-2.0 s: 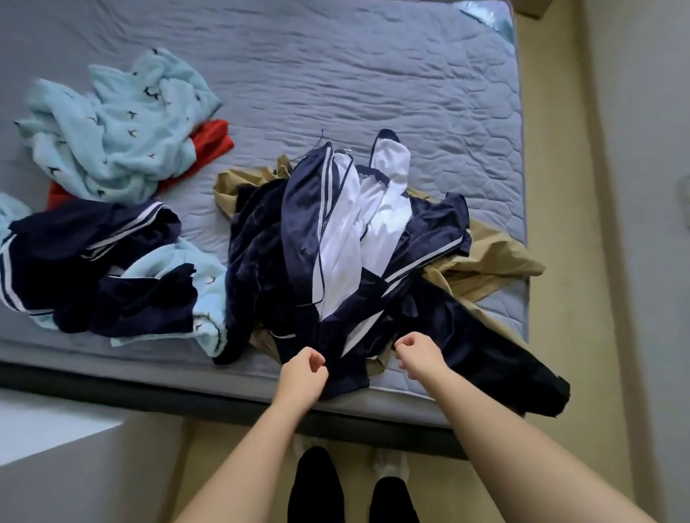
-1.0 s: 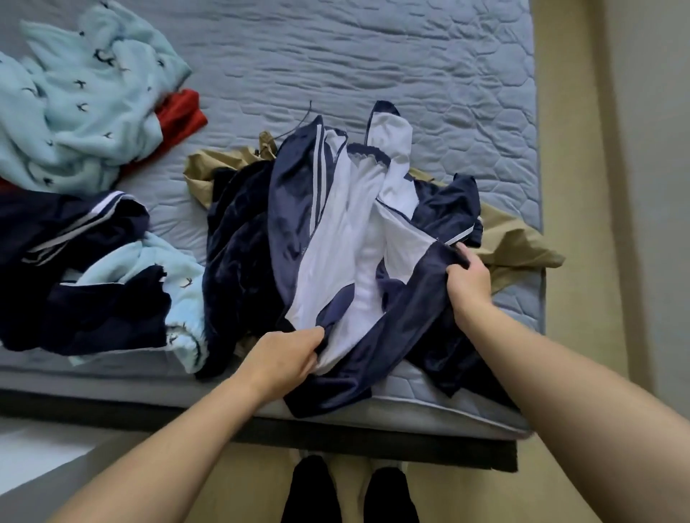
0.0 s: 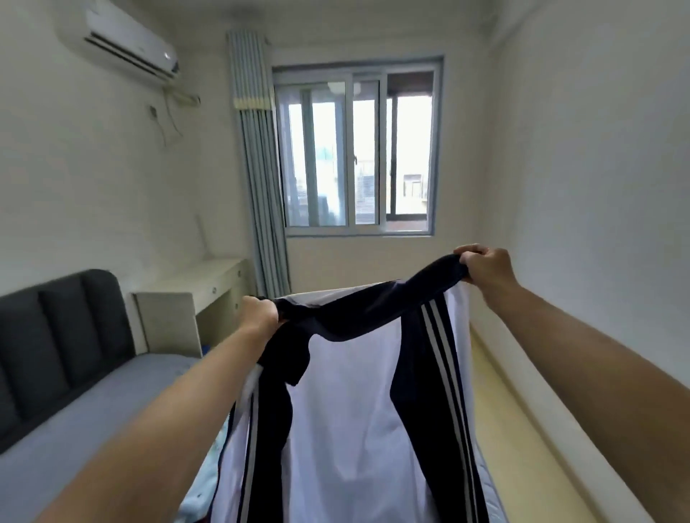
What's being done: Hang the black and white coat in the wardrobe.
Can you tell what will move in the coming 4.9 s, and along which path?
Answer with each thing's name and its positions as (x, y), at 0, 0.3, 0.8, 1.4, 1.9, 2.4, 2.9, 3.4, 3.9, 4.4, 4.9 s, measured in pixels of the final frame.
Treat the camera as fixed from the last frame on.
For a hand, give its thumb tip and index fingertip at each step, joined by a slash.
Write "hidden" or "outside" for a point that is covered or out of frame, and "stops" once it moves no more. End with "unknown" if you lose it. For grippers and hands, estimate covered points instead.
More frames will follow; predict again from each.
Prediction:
navy and white zip jacket: (350, 404) (372, 366) (373, 352) (337, 350) (337, 349) (357, 335) (364, 334) (372, 314) (364, 316) (388, 333) (400, 328)
left hand: (266, 306)/(266, 307) (320, 336)/(327, 339) (287, 278)/(287, 268) (270, 259)/(276, 267) (255, 255)/(258, 263) (353, 213)/(357, 225) (342, 271)/(324, 265) (309, 218)/(313, 226) (337, 203)/(314, 223) (306, 289)/(309, 266) (257, 241)/(261, 250)
right hand: (464, 263)/(450, 256) (430, 193)/(414, 178) (475, 223)/(471, 227) (453, 228)/(451, 241) (436, 245)/(436, 257) (369, 244)/(340, 223) (370, 222)/(374, 231) (374, 209)/(377, 209) (441, 191)/(448, 196) (469, 177)/(485, 168) (520, 188)/(522, 191)

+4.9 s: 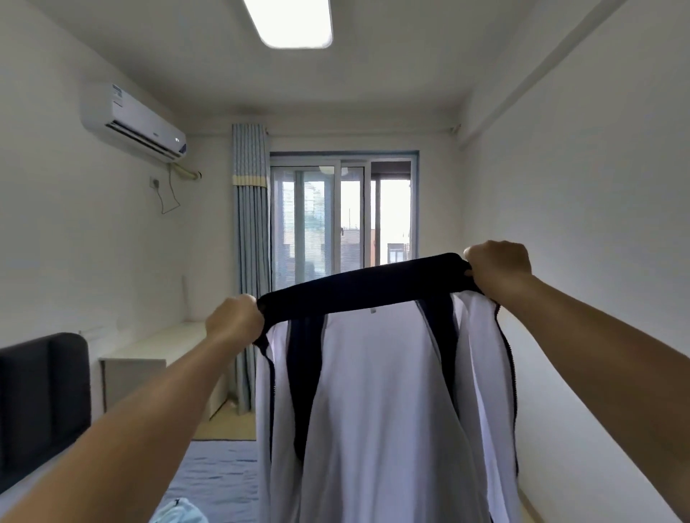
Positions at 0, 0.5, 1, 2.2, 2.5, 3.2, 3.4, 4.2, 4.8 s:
navy and white zip jacket: (383, 399) (357, 440) outside outside outside outside outside outside outside
left hand: (248, 311)/(251, 319) (239, 292)/(265, 289) (307, 383)/(307, 367) outside outside outside outside outside outside
right hand: (482, 270)/(483, 273) (482, 284)/(466, 283) (410, 386)/(399, 375) outside outside outside outside outside outside

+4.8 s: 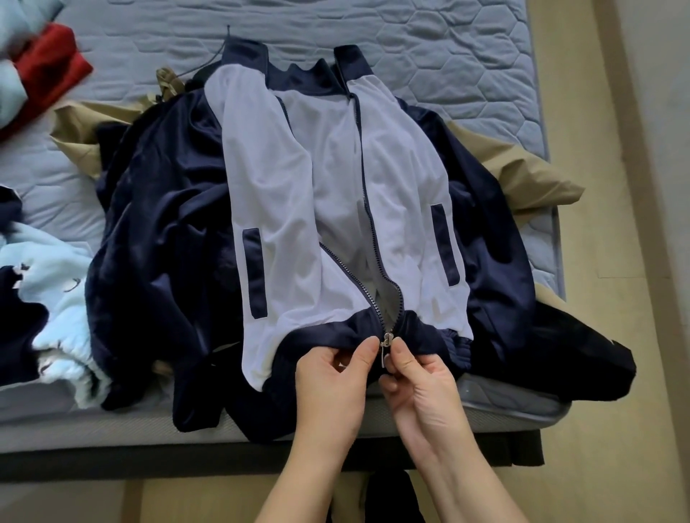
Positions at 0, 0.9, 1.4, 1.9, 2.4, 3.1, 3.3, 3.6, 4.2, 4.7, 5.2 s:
navy and white zip jacket: (345, 221) (339, 216) (332, 224) (335, 226) (334, 218) (338, 217) (336, 220) (339, 221) (342, 253) (346, 239) (352, 240)
left hand: (371, 336)/(373, 353) (353, 358)/(327, 392) (331, 367)/(301, 404) (301, 367)/(302, 400) (340, 302)/(332, 317) (328, 297)/(318, 301) (318, 313)/(312, 315) (335, 288)/(321, 297) (316, 326)/(304, 325) (367, 258)/(344, 250) (364, 251)/(330, 260)
right hand: (387, 346)/(394, 348) (361, 359)/(349, 383) (353, 367)/(350, 374) (348, 301)/(344, 305) (357, 285)/(356, 289) (357, 274)/(351, 276) (352, 286)/(344, 290) (360, 278)/(353, 280) (373, 264)/(367, 267) (371, 228)/(364, 238) (390, 211)/(385, 223)

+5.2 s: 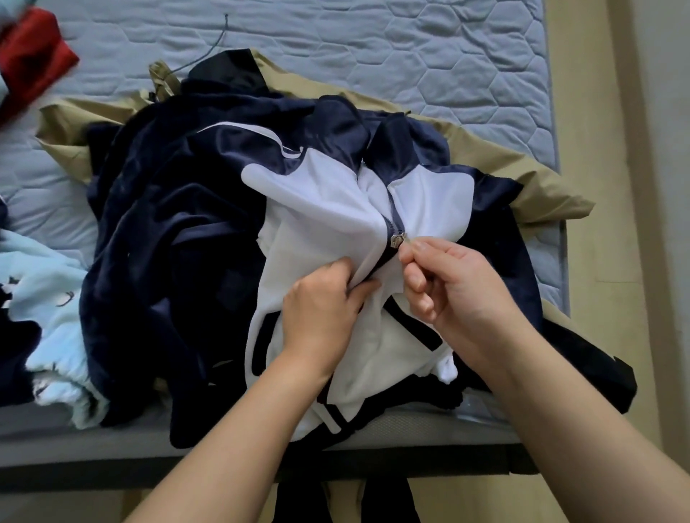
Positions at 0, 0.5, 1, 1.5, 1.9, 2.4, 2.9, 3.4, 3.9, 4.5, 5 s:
navy and white zip jacket: (361, 264) (360, 285) (388, 289) (371, 323) (301, 376) hidden hidden hidden hidden hidden hidden
left hand: (375, 278)/(341, 290) (320, 319)/(313, 322) (350, 218)/(342, 213) (294, 196)/(329, 201) (180, 281)/(199, 286) unknown
right hand: (406, 244)/(402, 261) (398, 277)/(394, 295) (381, 312)/(377, 335) (352, 390)/(347, 426) (277, 352)/(344, 286) unknown

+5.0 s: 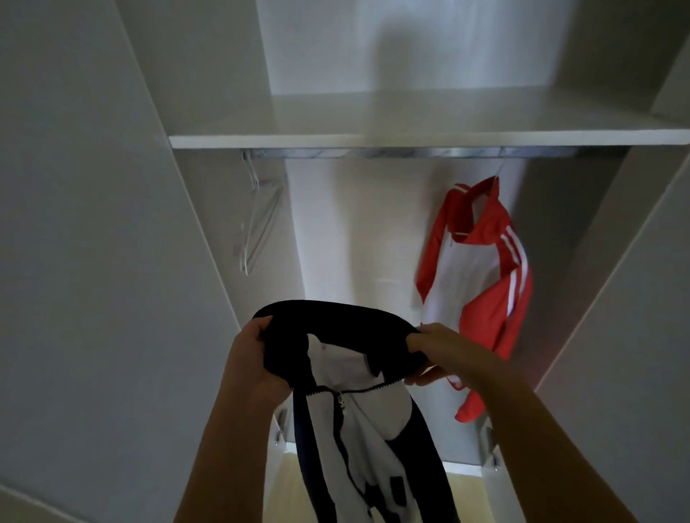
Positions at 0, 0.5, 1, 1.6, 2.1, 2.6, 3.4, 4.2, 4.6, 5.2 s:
navy and white zip jacket: (356, 410) (263, 323) (241, 312) (254, 315) (283, 316) (333, 315) (343, 327) (320, 310) (315, 314) (320, 310)
white wire hanger: (257, 221) (257, 221) (254, 212) (282, 209) (329, 210) (374, 247) (373, 248) (339, 269) (336, 278) (346, 282)
left hand: (288, 318)/(276, 328) (236, 258)/(239, 259) (209, 242)/(227, 252) (230, 249)/(244, 258) (267, 235)/(278, 240) (320, 238)/(328, 241) (335, 260)/(342, 265) (283, 224)/(291, 230) (287, 220)/(287, 233) (291, 215)/(280, 231)
right hand: (406, 347)/(393, 351) (296, 264)/(302, 267) (241, 242)/(248, 250) (294, 227)/(287, 227) (345, 225)/(336, 227) (385, 271)/(391, 271) (423, 254)/(418, 282) (371, 279)/(368, 311) (368, 291)/(362, 314) (370, 314)/(378, 331)

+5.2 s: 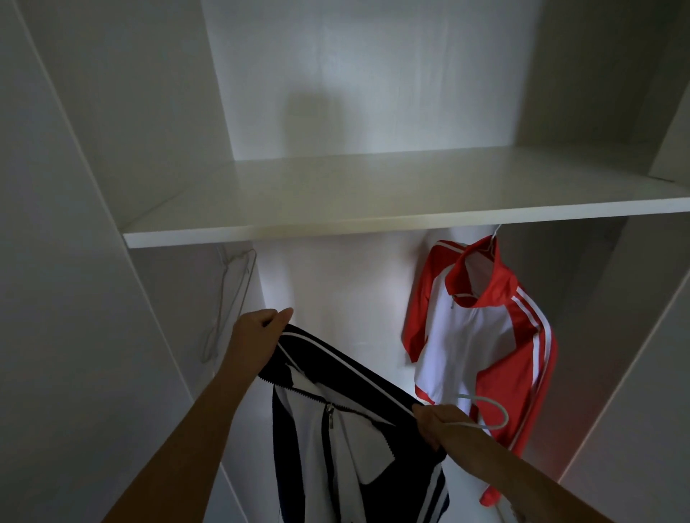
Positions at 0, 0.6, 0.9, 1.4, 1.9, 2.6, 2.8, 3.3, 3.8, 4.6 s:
navy and white zip jacket: (350, 442) (380, 458) (390, 444) (413, 417) (428, 378) (437, 324) (442, 327) (440, 333) (430, 336) (439, 340)
white wire hanger: (372, 390) (386, 383) (408, 355) (416, 326) (443, 305) (442, 251) stops
left hand: (290, 310)/(279, 336) (366, 320)/(344, 344) (346, 329)/(323, 346) (367, 319)/(362, 316) (387, 304)/(387, 307) (390, 258)/(393, 260) (391, 269)/(392, 266) (392, 283)/(393, 286) (383, 278)/(386, 284) (410, 332)/(405, 334)
right hand: (410, 432)/(433, 460) (379, 388)/(381, 389) (399, 360)/(401, 366) (417, 321)/(414, 330) (444, 295)/(444, 299) (443, 242)/(442, 252) (444, 248)/(442, 253) (419, 319)/(424, 318) (419, 319)/(413, 326) (431, 280)/(427, 285)

